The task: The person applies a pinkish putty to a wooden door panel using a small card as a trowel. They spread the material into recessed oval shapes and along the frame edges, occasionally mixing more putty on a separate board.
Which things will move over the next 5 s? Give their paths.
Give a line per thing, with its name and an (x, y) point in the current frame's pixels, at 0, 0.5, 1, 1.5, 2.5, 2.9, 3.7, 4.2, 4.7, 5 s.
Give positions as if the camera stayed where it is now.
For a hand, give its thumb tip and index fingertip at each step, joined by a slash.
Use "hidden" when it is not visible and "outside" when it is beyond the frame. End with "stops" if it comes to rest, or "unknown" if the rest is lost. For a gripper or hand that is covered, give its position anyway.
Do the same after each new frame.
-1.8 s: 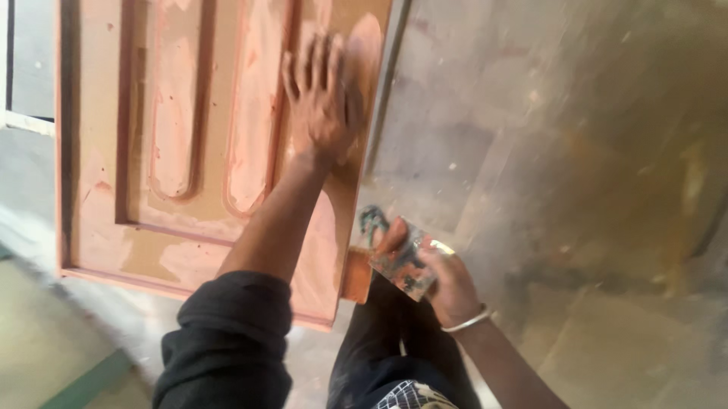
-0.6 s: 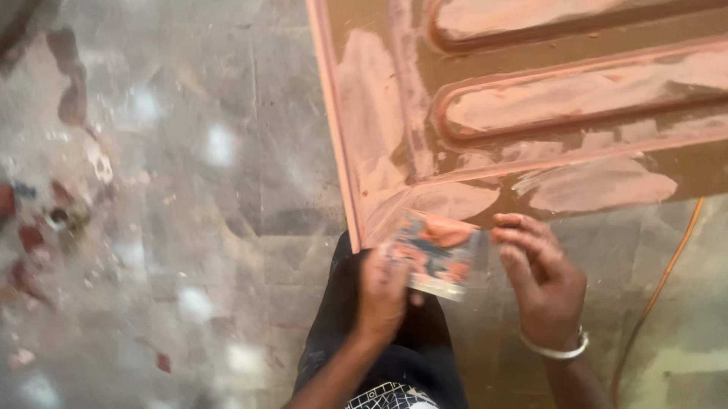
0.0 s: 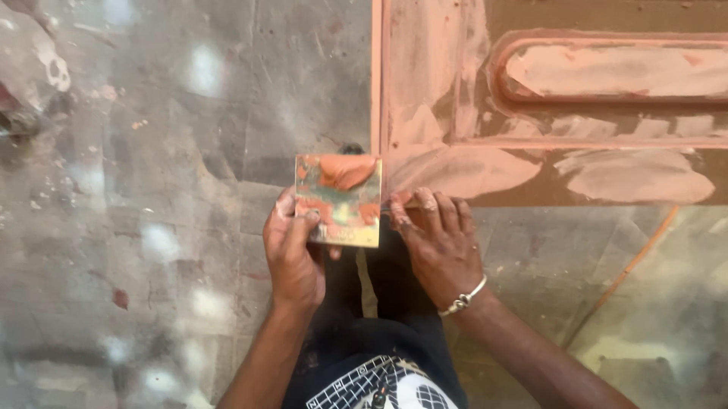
putty-smeared square metal card: (338, 201) (353, 135) (319, 124) (300, 126) (394, 208) (349, 123) (329, 86) (359, 89) (358, 30) (368, 29)
left hand: (311, 213)/(315, 184) (324, 150)/(330, 121) (293, 146)/(299, 113) (273, 141)/(279, 115) (371, 180)/(403, 179) (321, 106)/(350, 94) (292, 69)/(325, 52) (332, 59)/(367, 55) (326, 10)/outside (332, 10)/outside
right hand: (417, 232)/(400, 202) (445, 207)/(434, 186) (476, 195)/(454, 163) (436, 202)/(425, 176) (476, 202)/(438, 179) (448, 124)/(416, 101) (431, 37)/(411, 16) (455, 66)/(424, 33) outside outside

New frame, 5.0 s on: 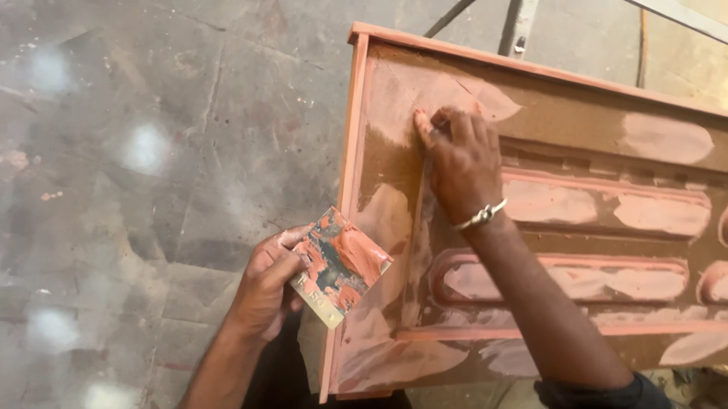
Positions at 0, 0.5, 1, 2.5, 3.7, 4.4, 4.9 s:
putty-smeared square metal card: (337, 266) (368, 216) (375, 202) (339, 201) (385, 324) (369, 322) (361, 387)
left hand: (306, 252)/(329, 228) (335, 203)/(360, 179) (353, 167)/(376, 172) (313, 168)/(343, 160) (352, 313)/(367, 285) (338, 331)/(351, 292) (332, 388)/(348, 347)
right hand: (442, 140)/(418, 116) (453, 136)/(433, 121) (450, 173)/(410, 148) (438, 136)/(393, 105) (446, 266)/(424, 240) (440, 320)/(413, 291) (436, 302)/(420, 283)

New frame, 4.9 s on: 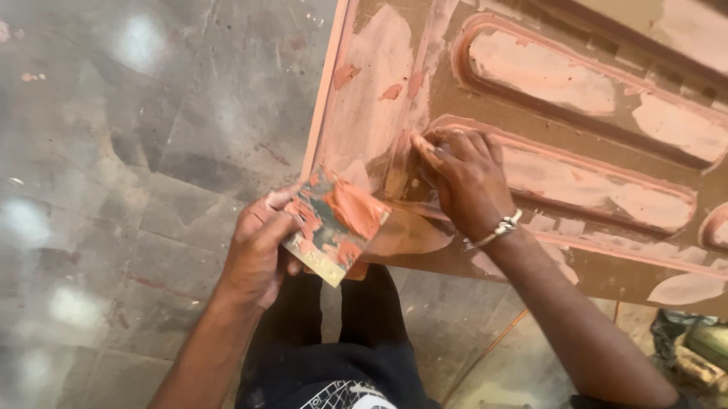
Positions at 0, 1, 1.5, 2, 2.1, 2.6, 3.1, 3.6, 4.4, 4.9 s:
putty-smeared square metal card: (332, 226) (363, 268) (380, 277) (425, 265) (432, 261) (487, 254) (492, 232) (500, 237) (622, 255) (620, 250)
left hand: (299, 216)/(324, 185) (332, 273)/(335, 239) (351, 281)/(353, 245) (394, 261)/(401, 233) (403, 254)/(412, 232) (463, 237)/(475, 222) (473, 212)/(485, 205) (485, 219)/(496, 213) (623, 232)/(622, 230) (617, 225)/(613, 225)
right hand: (428, 163)/(413, 139) (431, 206)/(408, 189) (429, 200)/(402, 186) (494, 178)/(467, 158) (502, 187)/(464, 167) (563, 273)/(540, 275) (566, 214)/(558, 180) (601, 225)/(605, 197) (718, 279)/(707, 249) (718, 244)/(721, 220)

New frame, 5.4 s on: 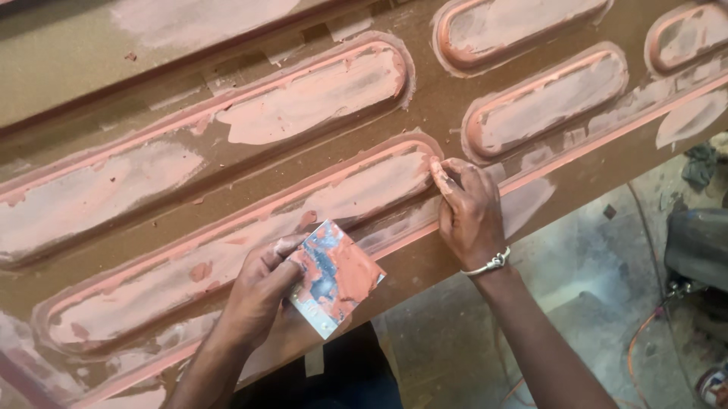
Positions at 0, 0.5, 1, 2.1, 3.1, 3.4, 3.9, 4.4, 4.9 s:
putty-smeared square metal card: (331, 278) (327, 270) (295, 218) (215, 224) (22, 294) (8, 312) (1, 351) (148, 336) (419, 242)
left hand: (300, 261)/(321, 246) (303, 242)/(324, 237) (265, 205)/(289, 192) (174, 207)/(202, 197) outside outside outside (118, 326)/(159, 283) (393, 219)/(412, 207)
right hand: (450, 194)/(431, 163) (431, 227)/(403, 196) (404, 174)/(381, 149) (298, 156)/(272, 115) (186, 212)/(141, 183) (176, 206)/(130, 186) (78, 258)/(8, 248) (233, 297)/(120, 311) (504, 246)/(450, 244)

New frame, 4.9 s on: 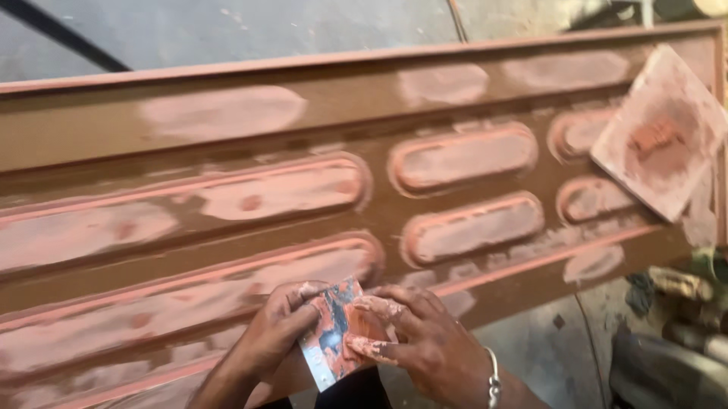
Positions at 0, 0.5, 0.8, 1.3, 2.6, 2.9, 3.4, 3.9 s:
putty-smeared square metal card: (339, 332) (367, 283) (353, 273) (385, 250) (480, 260) (445, 290) (375, 318) (398, 309)
left hand: (320, 307)/(341, 299) (339, 270)/(357, 265) (329, 254)/(348, 245) (361, 233)/(376, 225) (463, 239)/(470, 236) (428, 266)/(438, 261) (355, 299)/(368, 300) (378, 295)/(392, 290)
right hand: (400, 352)/(354, 343) (438, 188)/(429, 168) (434, 195)/(415, 171) (491, 183)/(480, 154) (543, 240)/(525, 219) (496, 280)/(467, 275) (449, 267)/(439, 245) (465, 323)/(440, 302)

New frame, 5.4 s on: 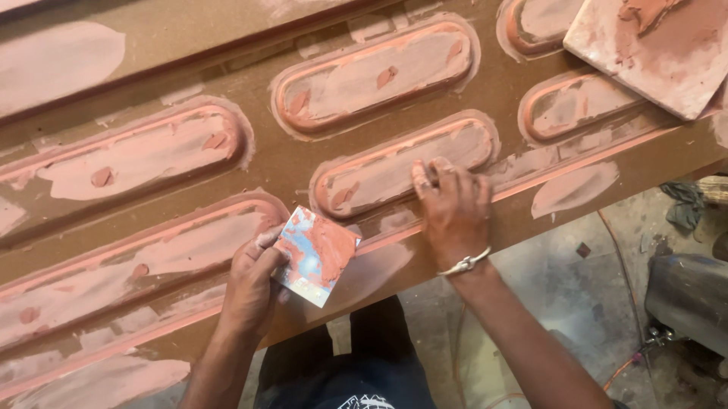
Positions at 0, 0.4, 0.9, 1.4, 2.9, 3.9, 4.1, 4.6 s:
putty-smeared square metal card: (312, 254) (345, 248) (384, 240) (443, 317) (313, 386) outside outside outside
left hand: (284, 248)/(303, 231) (316, 242)/(335, 225) (359, 230)/(375, 218) (416, 296)/(428, 282) (287, 394)/(299, 353) outside outside outside
right hand: (431, 192)/(416, 166) (442, 197)/(424, 169) (492, 182)/(475, 152) (501, 276)/(468, 245) (385, 308)/(355, 288) outside outside outside

